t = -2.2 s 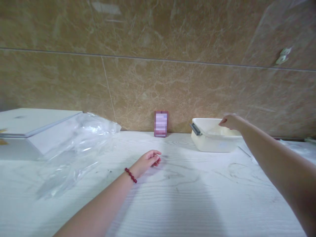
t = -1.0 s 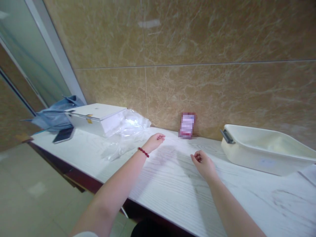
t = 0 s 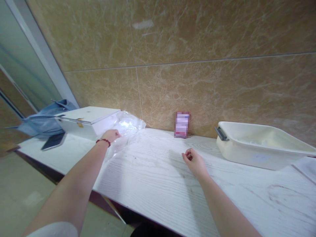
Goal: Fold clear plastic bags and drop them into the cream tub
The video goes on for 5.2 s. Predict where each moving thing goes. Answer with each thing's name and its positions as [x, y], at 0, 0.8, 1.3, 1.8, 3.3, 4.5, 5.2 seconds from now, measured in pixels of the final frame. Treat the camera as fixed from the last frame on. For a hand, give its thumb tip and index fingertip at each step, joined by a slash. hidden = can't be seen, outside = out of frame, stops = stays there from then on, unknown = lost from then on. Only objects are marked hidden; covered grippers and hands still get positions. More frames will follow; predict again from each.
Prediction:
clear plastic bag: hidden [123, 130] [130, 126] [169, 150] [184, 177] [179, 158] [175, 177]
left hand: [120, 136]/[119, 137] [116, 123]/[116, 123] [129, 117]/[130, 117] [161, 139]/[160, 138] [159, 166]/[160, 161] [170, 156]/[171, 154] [165, 188]/[167, 185]
right hand: [183, 154]/[186, 156] [183, 154]/[186, 157] [183, 153]/[185, 154] [186, 151]/[191, 138] [200, 141]/[203, 143] [198, 156]/[197, 154] [197, 202]/[187, 190]

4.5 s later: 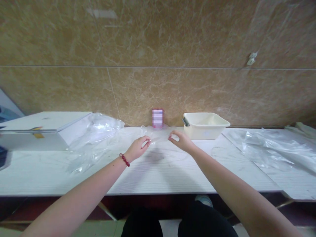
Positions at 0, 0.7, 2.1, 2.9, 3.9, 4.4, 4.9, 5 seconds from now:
clear plastic bag: [158, 144] [156, 158] [159, 153] [157, 153] stops
left hand: [151, 144]/[152, 142] [150, 167]/[151, 166] [156, 148]/[158, 143] [138, 146]/[135, 145] [141, 147]/[142, 142] [146, 146]/[147, 142] [151, 143]/[150, 142] [149, 141]/[149, 144]
right hand: [170, 139]/[170, 138] [172, 168]/[166, 163] [160, 149]/[159, 142] [165, 145]/[169, 139] [151, 153]/[149, 153] [153, 153]/[148, 153] [154, 149]/[150, 143] [155, 149]/[151, 149]

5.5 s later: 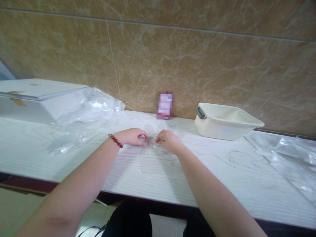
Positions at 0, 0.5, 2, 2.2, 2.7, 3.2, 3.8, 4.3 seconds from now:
left hand: [145, 145]/[148, 139] [146, 149]/[149, 142] [146, 145]/[146, 140] [145, 133]/[143, 130] [151, 139]/[149, 133] [156, 143]/[155, 132] [156, 143]/[158, 134] [156, 143]/[159, 134]
right hand: [161, 141]/[156, 143] [163, 140]/[157, 142] [162, 145]/[161, 140] [170, 131]/[169, 130] [184, 132]/[186, 131] [183, 128]/[183, 129] [175, 133]/[175, 127] [173, 131]/[175, 127]

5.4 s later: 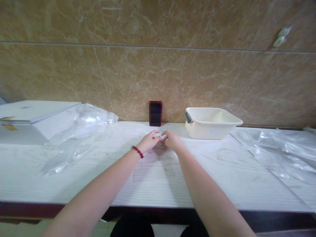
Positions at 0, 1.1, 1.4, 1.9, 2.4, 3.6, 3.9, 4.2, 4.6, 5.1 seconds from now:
left hand: [160, 137]/[160, 133] [160, 138]/[158, 143] [161, 140]/[158, 143] [161, 140]/[158, 143] [159, 142]/[158, 142] [155, 142]/[158, 141] [156, 142]/[158, 138] [171, 155]/[170, 145] [167, 153]/[166, 145] [159, 149]/[160, 146]
right hand: [161, 142]/[162, 136] [164, 126]/[161, 115] [165, 122]/[160, 110] [165, 122]/[162, 115] [172, 139]/[168, 138] [170, 147]/[166, 144] [170, 148]/[166, 143] [169, 147]/[167, 144] [168, 149]/[167, 143] [169, 151]/[168, 143]

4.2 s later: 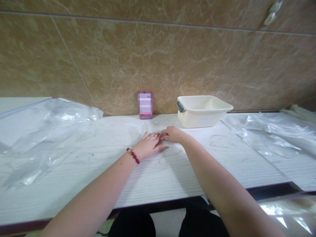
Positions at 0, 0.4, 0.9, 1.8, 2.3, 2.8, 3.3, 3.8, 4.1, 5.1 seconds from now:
clear plastic bag: [149, 147] [149, 148] [149, 149] [146, 150] [144, 150] [145, 137] [146, 132] stops
left hand: [164, 147]/[164, 137] [160, 146]/[159, 137] [151, 142]/[153, 139] [141, 129]/[144, 127] [143, 130]/[147, 129] [121, 118]/[141, 125] [138, 127]/[139, 126] [136, 126]/[137, 121] [130, 124]/[131, 120] [129, 123]/[126, 121]
right hand: [162, 139]/[160, 136] [161, 141]/[160, 135] [163, 143]/[161, 135] [164, 172]/[161, 167] [162, 169]/[161, 169] [156, 128]/[154, 128] [154, 125]/[155, 123] [156, 126]/[156, 120] [154, 125]/[155, 119] [152, 122]/[155, 118]

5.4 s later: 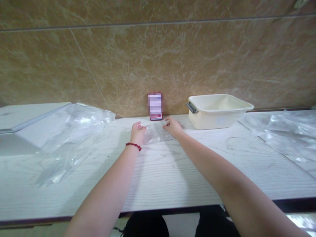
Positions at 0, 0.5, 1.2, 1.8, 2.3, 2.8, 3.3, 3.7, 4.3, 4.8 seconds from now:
clear plastic bag: [157, 133] [159, 133] [159, 133] [158, 133] [158, 133] [159, 134] [159, 134] [162, 134] [164, 135] [163, 138]
left hand: [146, 127]/[141, 122] [147, 129]/[147, 125] [145, 129]/[148, 124] [140, 126]/[140, 122] [141, 124]/[141, 123] [154, 133]/[157, 127] [157, 137]/[152, 129] [159, 136]/[155, 128] [162, 136]/[165, 132] [157, 131]/[162, 130]
right hand: [163, 127]/[165, 122] [169, 128]/[168, 124] [170, 121]/[170, 119] [172, 129]/[170, 124] [171, 122]/[170, 120] [159, 130]/[157, 127] [164, 132]/[164, 126] [175, 136]/[175, 135] [177, 130]/[174, 127] [173, 133]/[169, 134]

